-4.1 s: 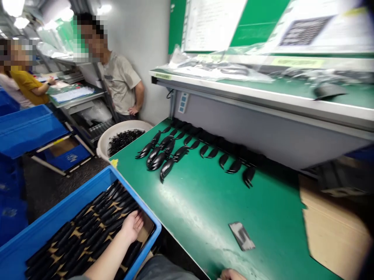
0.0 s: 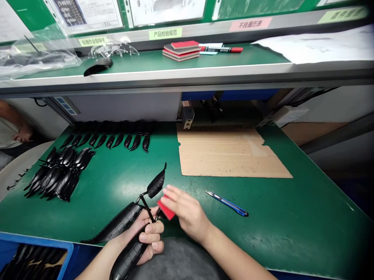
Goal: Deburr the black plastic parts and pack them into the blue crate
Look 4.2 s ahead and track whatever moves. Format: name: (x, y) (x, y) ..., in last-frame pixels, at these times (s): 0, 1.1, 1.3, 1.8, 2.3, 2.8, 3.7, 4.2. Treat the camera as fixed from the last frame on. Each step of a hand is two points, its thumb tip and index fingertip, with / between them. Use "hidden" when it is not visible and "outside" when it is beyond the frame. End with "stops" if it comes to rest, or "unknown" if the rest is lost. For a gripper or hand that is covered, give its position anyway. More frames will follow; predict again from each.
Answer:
red and gray sanding pad: (166, 208) (173, 204) (173, 210) (174, 198) (176, 206) (181, 203) stops
bunch of long black plastic parts: (134, 229) (152, 225) (150, 224) (147, 225) (145, 222) (144, 219) (150, 228) (153, 203)
left hand: (160, 208)/(153, 221) (159, 204)/(168, 210) (159, 205)/(170, 208) (159, 205)/(165, 217) (158, 204)/(161, 221) (150, 207)/(153, 192) (154, 208)/(148, 208) (139, 192)/(144, 202)
right hand: (174, 209)/(160, 203) (179, 205)/(170, 201) (182, 202)/(173, 199) (184, 203)/(171, 198) (185, 208)/(171, 207) (187, 201)/(179, 193) (177, 199)/(177, 198) (158, 197)/(157, 187)

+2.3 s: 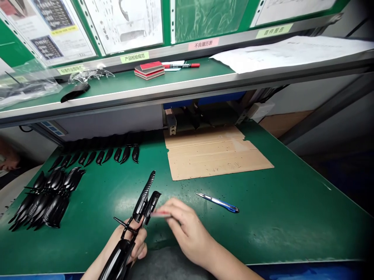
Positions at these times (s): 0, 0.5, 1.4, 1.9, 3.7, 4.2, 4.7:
red and gray sanding pad: (160, 214) (168, 209) stops
bunch of long black plastic parts: (130, 235) (129, 232) (134, 240) (141, 215) hidden hidden (144, 212)
left hand: (142, 214)/(146, 231) (133, 219)/(139, 203) (135, 219)/(131, 219) (127, 205)/(133, 215) unknown
right hand: (165, 214)/(152, 215) (171, 206)/(163, 200) (161, 206)/(161, 205) (146, 207)/(145, 197) unknown

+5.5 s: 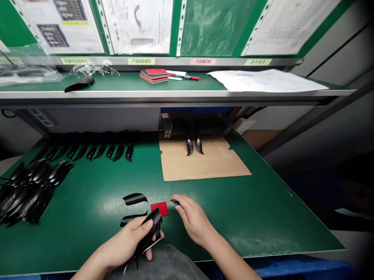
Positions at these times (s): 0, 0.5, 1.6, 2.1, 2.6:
blue utility knife: (176, 203) (188, 200) (186, 216) (187, 213) (183, 216)
bunch of long black plastic parts: (149, 232) (148, 245) (146, 238) stops
left hand: (152, 219)/(157, 237) (154, 230)/(160, 251) (148, 224)/(155, 222) (150, 225)/(154, 234) (152, 225)/(155, 233)
right hand: (179, 205)/(173, 200) (160, 240)/(163, 217) (158, 251)/(162, 231) (152, 242)/(164, 234) (152, 250)/(163, 243)

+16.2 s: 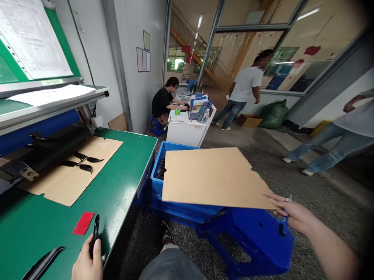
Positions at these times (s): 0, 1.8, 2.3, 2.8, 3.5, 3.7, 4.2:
blue utility knife: (285, 216) hidden (131, 167) outside (49, 230) (66, 218) hidden
short curved black plastic part: (95, 236) hidden (88, 237) outside outside outside (28, 271)

